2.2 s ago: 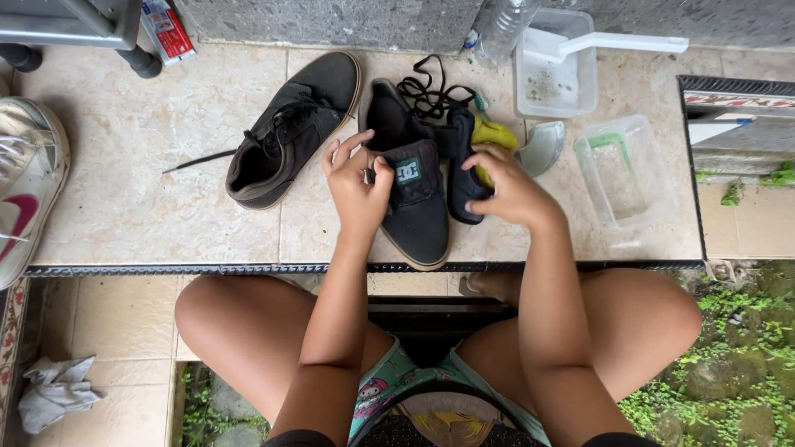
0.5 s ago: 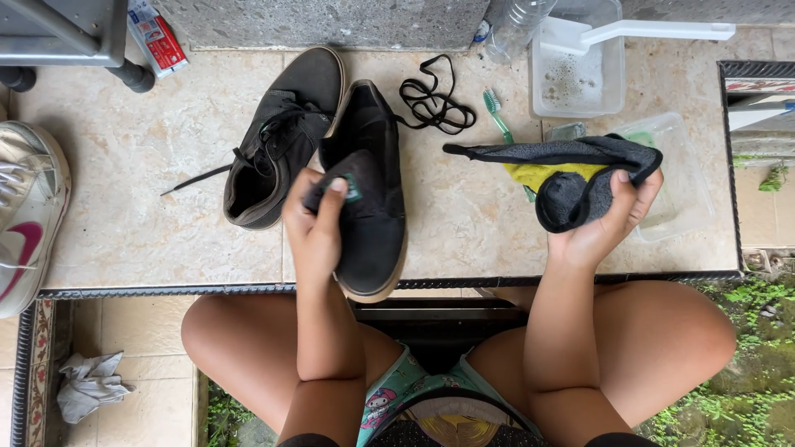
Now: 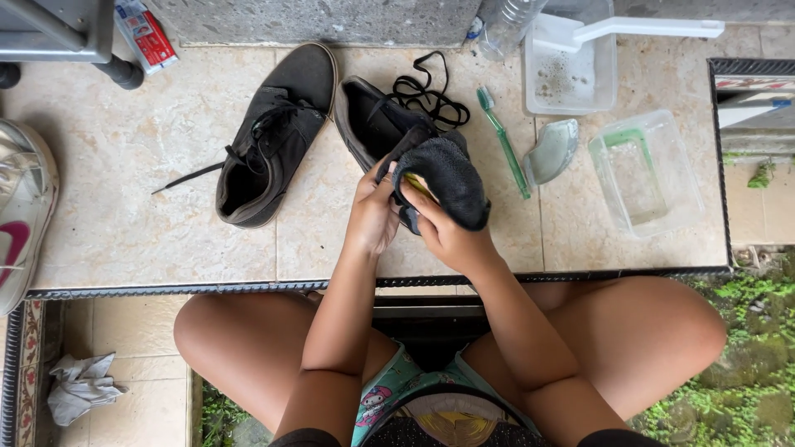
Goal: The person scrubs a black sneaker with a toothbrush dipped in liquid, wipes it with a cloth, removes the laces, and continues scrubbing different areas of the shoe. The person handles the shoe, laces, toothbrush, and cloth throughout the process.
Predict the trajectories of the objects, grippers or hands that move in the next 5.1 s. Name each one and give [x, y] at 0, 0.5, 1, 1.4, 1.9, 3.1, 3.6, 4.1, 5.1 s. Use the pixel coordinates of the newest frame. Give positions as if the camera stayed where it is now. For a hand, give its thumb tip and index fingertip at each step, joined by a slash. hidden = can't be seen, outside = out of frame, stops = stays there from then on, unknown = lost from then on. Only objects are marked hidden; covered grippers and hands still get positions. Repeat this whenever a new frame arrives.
black sneaker without laces: [385, 134] [398, 158] [396, 182] [392, 191] [392, 178] [391, 161] [385, 159] [385, 159] [377, 154]
dark grey and yellow cloth: [443, 181] [480, 175] [473, 184] [472, 181] [469, 191] [466, 183] [465, 185] [462, 185] [458, 193]
left hand: [395, 157]/[411, 144] [396, 168]/[408, 152] [387, 179]/[408, 163] [389, 189]/[418, 177] [376, 172]/[394, 150] [390, 168]/[401, 144] [399, 176]/[409, 145] [397, 176]/[407, 146] [410, 184]/[421, 147]
right hand: [422, 200]/[397, 186] [469, 201]/[446, 196] [435, 214]/[435, 188] [435, 219]/[440, 187] [440, 234]/[430, 212] [429, 223]/[418, 206] [424, 232]/[427, 204] [434, 228]/[424, 207] [424, 244]/[412, 218]

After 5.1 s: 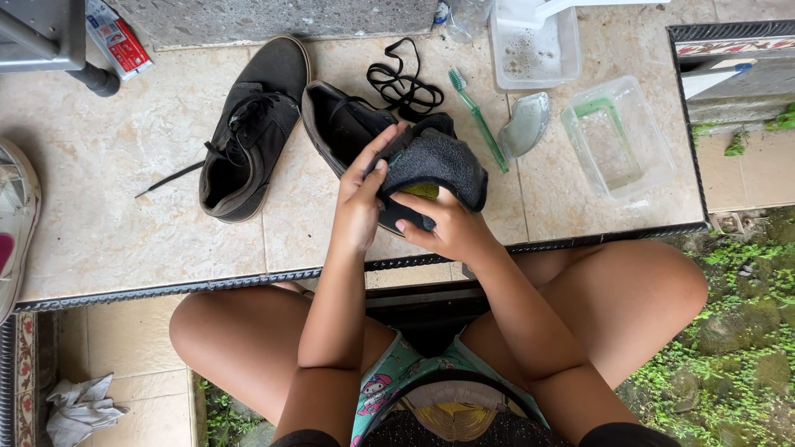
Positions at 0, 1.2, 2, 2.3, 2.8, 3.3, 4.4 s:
black sneaker without laces: [354, 137] [361, 146] [378, 163] [382, 190] stops
dark grey and yellow cloth: [435, 168] [439, 169] [476, 160] [459, 180] [436, 184] stops
left hand: [388, 163]/[396, 126] [377, 158]/[385, 125] [395, 175]/[410, 163] [371, 178]/[387, 168] [368, 166]/[353, 176] [372, 190]/[352, 151] [393, 181]/[386, 181]
right hand: [408, 223]/[394, 197] [426, 215]/[409, 202] [458, 188]/[459, 172] [449, 186]/[448, 191] [411, 200]/[417, 167] [407, 204]/[412, 161] [417, 209]/[398, 196]

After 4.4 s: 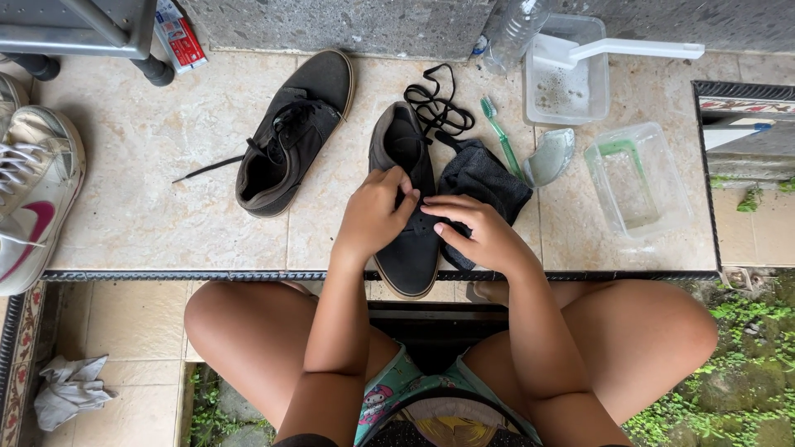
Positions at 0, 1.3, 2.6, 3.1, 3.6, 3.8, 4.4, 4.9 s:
black sneaker without laces: [405, 201] [409, 199] [393, 184] [427, 194] [434, 217] [405, 171] [416, 201] [404, 256]
green toothbrush: [503, 139] [503, 139] [504, 142] [501, 148] [548, 117] [573, 116] [581, 130] [587, 131]
left hand: [419, 194]/[412, 194] [411, 193]/[401, 196] [356, 216]/[356, 211] [397, 244]/[392, 234] [433, 277]/[409, 259] [388, 241]/[374, 236] [356, 222]/[348, 214] [370, 269]/[354, 241]
right hand: [440, 224]/[423, 209] [500, 151]/[497, 136] [511, 162]/[526, 150] [518, 161]/[525, 161] [558, 156]/[560, 138] [579, 159]/[584, 134] [594, 142]/[595, 139] [612, 143]/[607, 130]

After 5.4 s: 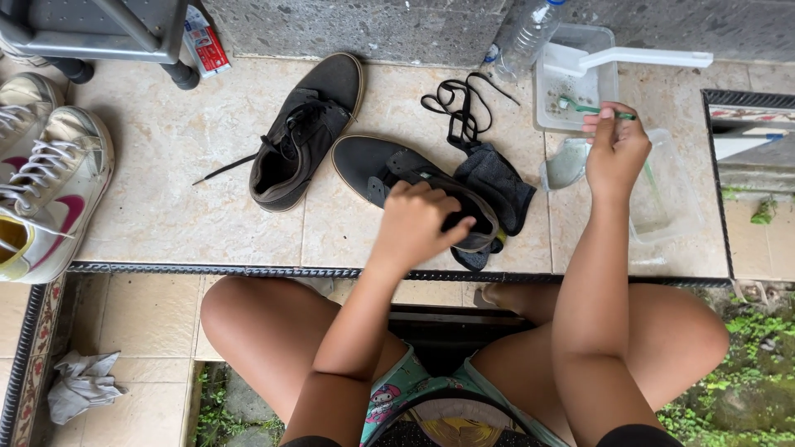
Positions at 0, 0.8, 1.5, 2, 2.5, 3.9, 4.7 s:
black sneaker without laces: [410, 184] [412, 178] [432, 187] [438, 182] [423, 147] [419, 144] [416, 146]
green toothbrush: [596, 110] [589, 134] [616, 146] [550, 175] [504, 180] [505, 171] [577, 119]
left hand: [471, 223]/[450, 220] [469, 213]/[470, 224] [389, 247]/[411, 253] [409, 254]/[418, 260] [391, 222]/[405, 225] [377, 217]/[401, 218] [370, 216]/[398, 214]
right hand: [610, 112]/[603, 108] [612, 166]/[606, 156] [639, 164]/[632, 163] [627, 172]/[599, 180] [568, 157]/[549, 167] [527, 161]/[539, 161] [587, 135]/[585, 129]

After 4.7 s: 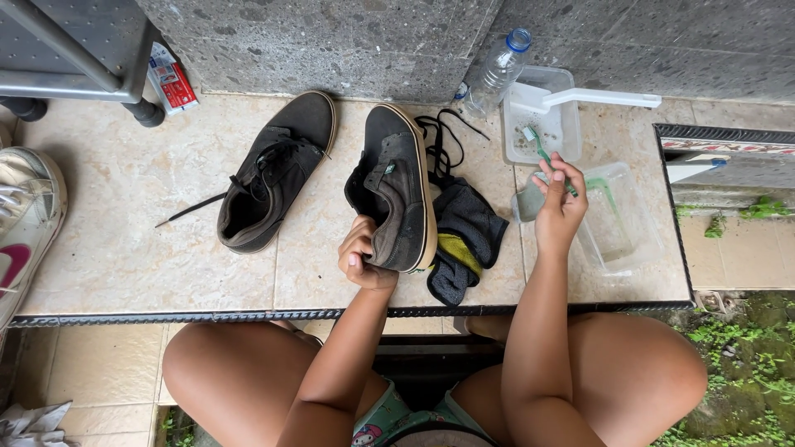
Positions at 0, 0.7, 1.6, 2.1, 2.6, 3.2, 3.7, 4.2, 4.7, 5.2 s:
green toothbrush: [548, 159] [561, 153] [575, 157] [573, 175] [476, 208] [467, 220] [462, 224] [458, 220] [516, 189] [575, 146]
right hand: [558, 175]/[555, 169] [573, 161]/[566, 159] [591, 174]/[584, 172] [601, 187]/[601, 192] [514, 196]/[520, 196] [511, 196]/[517, 196] [507, 205]/[517, 207] [504, 204]/[513, 207] [559, 195]/[569, 204] [592, 138]/[604, 143]

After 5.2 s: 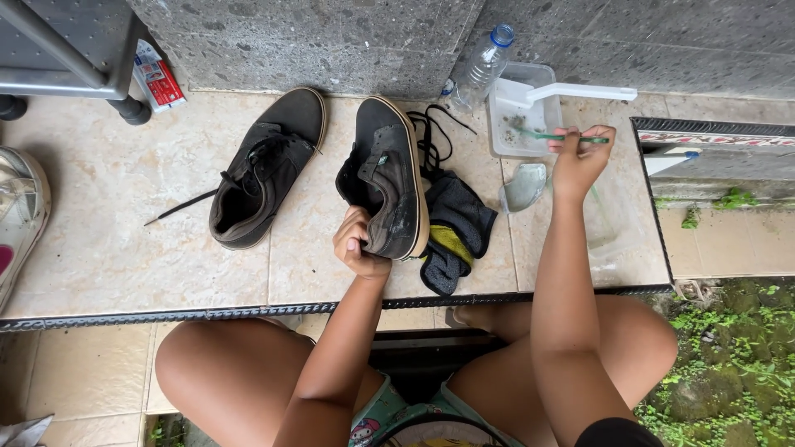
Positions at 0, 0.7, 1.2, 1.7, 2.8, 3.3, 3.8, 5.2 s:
green toothbrush: [556, 137] [569, 142] [576, 154] [477, 186] [462, 211] [461, 212] [471, 210] [466, 203]
right hand: [573, 128]/[583, 133] [592, 143]/[602, 151] [602, 166]/[609, 177] [522, 175]/[530, 177] [499, 195]/[514, 192] [497, 195]/[513, 192] [511, 193]/[524, 191] [505, 187]/[519, 188]

